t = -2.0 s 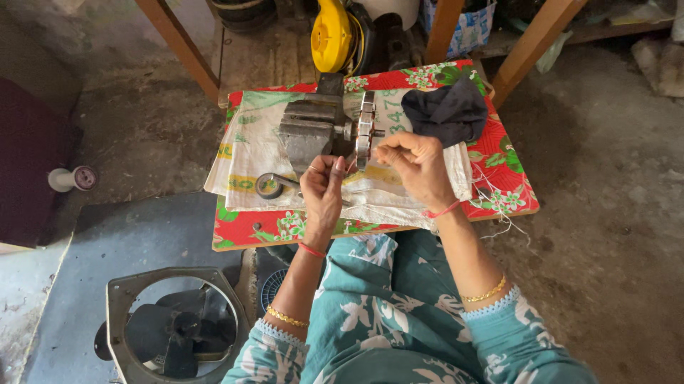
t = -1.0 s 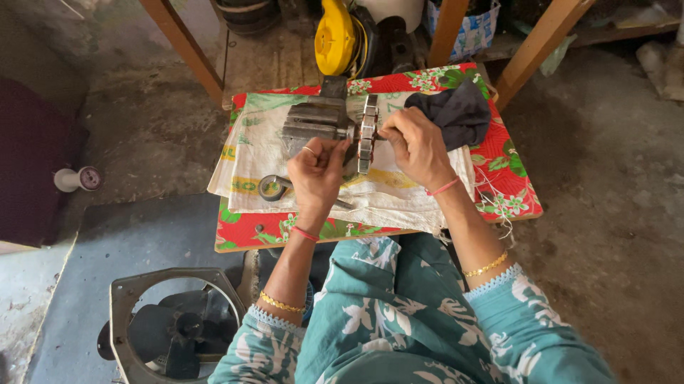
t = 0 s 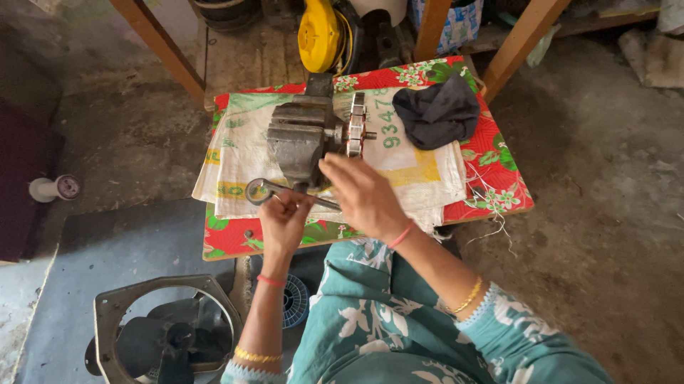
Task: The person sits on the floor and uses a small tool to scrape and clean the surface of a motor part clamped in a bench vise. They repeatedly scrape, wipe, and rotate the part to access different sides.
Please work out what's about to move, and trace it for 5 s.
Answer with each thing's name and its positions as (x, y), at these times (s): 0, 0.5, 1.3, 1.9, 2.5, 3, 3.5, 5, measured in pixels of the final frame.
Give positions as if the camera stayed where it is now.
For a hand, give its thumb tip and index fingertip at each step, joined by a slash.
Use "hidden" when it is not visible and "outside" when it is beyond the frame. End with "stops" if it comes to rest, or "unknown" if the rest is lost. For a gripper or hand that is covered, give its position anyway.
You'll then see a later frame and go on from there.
thin wire strand: (299, 190) (347, 174) (339, 141) (323, 193) (351, 166) (350, 138) (330, 148) (366, 168)
left hand: (310, 199)/(307, 207) (332, 178)/(327, 183) (316, 144)/(311, 157) (322, 198)/(317, 206) (335, 170)/(330, 177) (333, 141)/(328, 155) (302, 158)/(299, 169) (356, 177)/(348, 184)
right hand: (338, 187)/(328, 168) (362, 173)/(366, 171) (371, 139)/(374, 138) (332, 192)/(324, 177) (364, 172)/(368, 169) (373, 138)/(378, 138) (373, 144)/(375, 140) (377, 166)/(381, 162)

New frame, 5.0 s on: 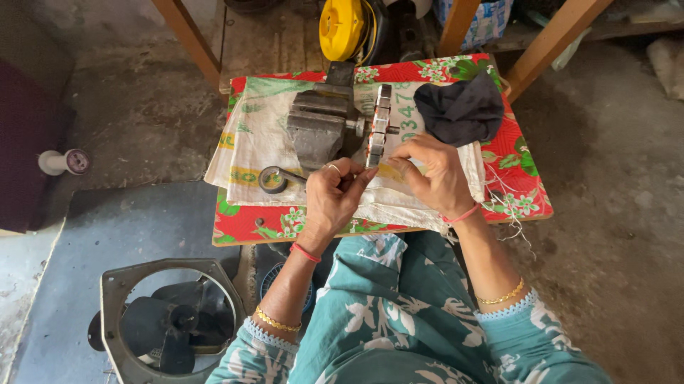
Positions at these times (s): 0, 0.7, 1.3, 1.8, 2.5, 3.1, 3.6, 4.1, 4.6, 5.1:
thin wire strand: (383, 163) (371, 132) (337, 177) (358, 185) (362, 131) (345, 138) (342, 190) (358, 179) (371, 174) (357, 179)
left hand: (371, 171)/(362, 178) (354, 135)/(341, 154) (330, 180)/(325, 191) (343, 198)/(338, 205) (340, 129)/(325, 152) (309, 149)/(304, 164) (339, 197)/(331, 213) (349, 186)/(340, 202) (361, 180)/(350, 191) (349, 187)/(342, 198)
right hand: (394, 162)/(398, 158) (392, 133)/(395, 133) (368, 173)/(366, 158) (372, 174)/(375, 168) (386, 142)/(391, 141) (386, 132)/(394, 128) (355, 179)/(351, 169) (367, 176)/(370, 171) (385, 169)/(388, 166) (364, 176)/(367, 174)

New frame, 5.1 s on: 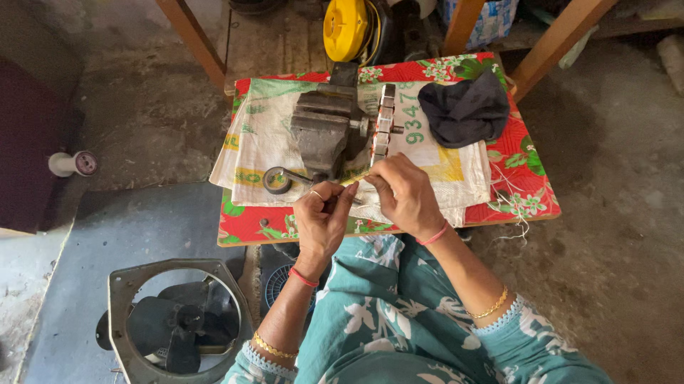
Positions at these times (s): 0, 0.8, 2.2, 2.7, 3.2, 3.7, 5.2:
thin wire strand: (361, 179) (383, 139) (369, 178) (382, 146) (353, 138) (359, 184) (359, 190)
left hand: (353, 187)/(346, 198) (372, 149)/(357, 165) (362, 181)/(353, 191) (365, 153)/(353, 166) (319, 147)/(314, 160) (354, 191)/(339, 202) (357, 198)/(349, 205)
right hand: (369, 177)/(371, 175) (399, 133)/(407, 135) (376, 178)/(376, 173) (398, 145)/(402, 142) (401, 127)/(402, 127) (369, 179)/(364, 168) (368, 184)/(366, 176)

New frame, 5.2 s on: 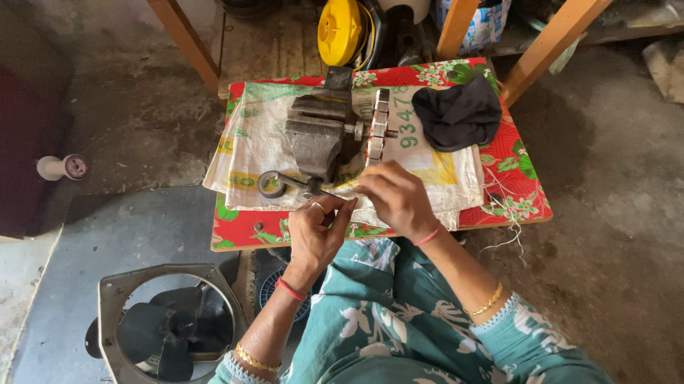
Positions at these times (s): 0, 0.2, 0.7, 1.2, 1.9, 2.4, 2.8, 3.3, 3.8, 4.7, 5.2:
thin wire strand: (354, 194) (367, 182) (366, 138) (327, 180) (376, 162) (336, 146) (322, 190) (356, 178) (376, 159) (360, 134) (352, 123)
left hand: (351, 202)/(344, 208) (358, 191)/(346, 200) (345, 141)/(339, 151) (315, 190)/(310, 200) (355, 176)/(347, 184) (293, 156)/(289, 170) (312, 202)/(313, 208) (339, 177)/(333, 190) (362, 162)/(354, 174) (338, 128)/(332, 137) (333, 103)/(321, 111)
right hand: (363, 188)/(360, 180) (378, 176)/(380, 170) (396, 144)/(399, 145) (390, 150)/(392, 144) (400, 145)/(399, 146) (395, 133)/(398, 132) (356, 184)/(347, 166) (368, 180)/(375, 177) (386, 165)/(399, 163) (390, 139)/(398, 137) (386, 140)/(399, 121)

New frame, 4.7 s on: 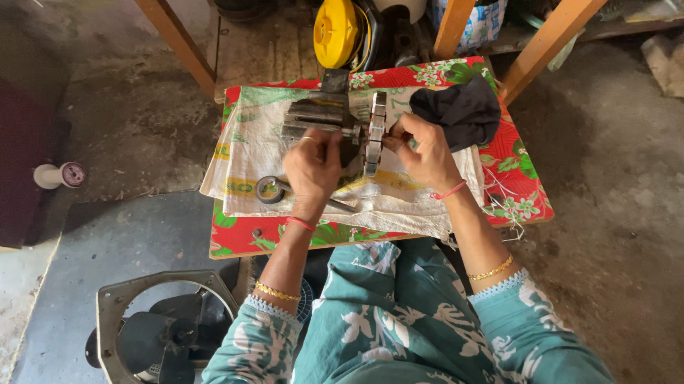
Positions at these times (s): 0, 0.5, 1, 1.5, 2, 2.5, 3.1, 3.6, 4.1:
thin wire strand: (358, 137) (350, 126) hidden hidden hidden hidden hidden hidden hidden
left hand: (336, 131)/(330, 140) (330, 106)/(318, 114) (367, 152)/(362, 121) (383, 169)/(362, 136) (380, 168)/(364, 141) (377, 163)/(363, 143) (381, 137)/(364, 113) (386, 141)/(369, 119) (384, 137)/(369, 120)
right hand: (389, 141)/(397, 138) (384, 142)/(397, 123) (386, 142)/(387, 122) (387, 144)/(387, 129) (386, 148)/(385, 142) (382, 146)/(386, 144) (390, 119)/(385, 99) stops

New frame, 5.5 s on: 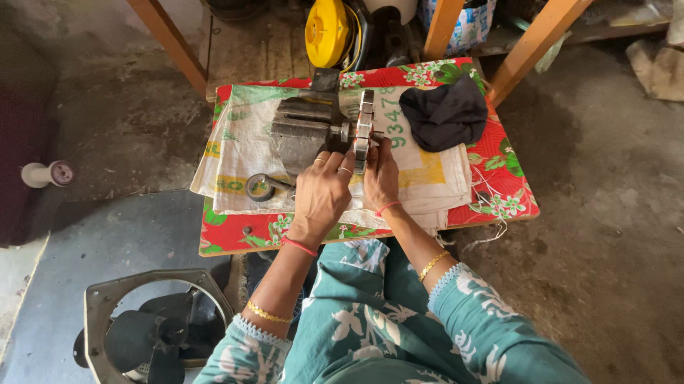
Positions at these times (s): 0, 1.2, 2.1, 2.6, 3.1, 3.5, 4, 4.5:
left hand: (344, 176)/(353, 153) (353, 193)/(356, 181) (389, 182)/(378, 152) (379, 153)/(369, 155) (371, 137)/(358, 133) (345, 139)/(342, 141) (345, 145)/(340, 152) (353, 142)/(353, 154)
right hand: (372, 141)/(371, 137) (372, 142)/(367, 148) (362, 154)/(359, 139) (357, 154)/(367, 150) (371, 144)/(365, 148) (370, 143)/(365, 153) (384, 139)/(394, 106) (377, 135)/(380, 103)

